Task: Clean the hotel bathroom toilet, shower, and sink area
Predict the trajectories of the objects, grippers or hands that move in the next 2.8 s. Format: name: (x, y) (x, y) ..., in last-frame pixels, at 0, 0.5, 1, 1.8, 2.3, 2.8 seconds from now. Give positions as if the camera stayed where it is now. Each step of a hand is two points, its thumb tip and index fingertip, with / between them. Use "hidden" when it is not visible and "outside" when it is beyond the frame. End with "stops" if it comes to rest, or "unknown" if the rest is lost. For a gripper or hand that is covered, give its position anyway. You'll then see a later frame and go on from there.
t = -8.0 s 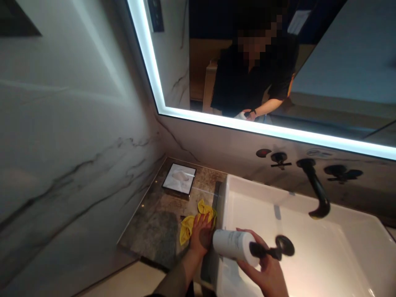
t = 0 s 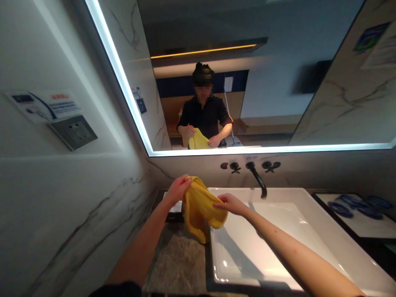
yellow cleaning cloth: (201, 208) (256, 197) (285, 186) (285, 219) (274, 219) (265, 219)
left hand: (194, 183)/(190, 187) (258, 165)/(250, 150) (291, 168)/(287, 161) (291, 226)/(291, 219) (273, 236)/(271, 229) (271, 231)/(269, 220)
right hand: (212, 203)/(219, 207) (261, 150)/(255, 154) (271, 195)/(265, 182) (277, 191)/(272, 183) (284, 206)/(281, 199) (271, 220)/(255, 201)

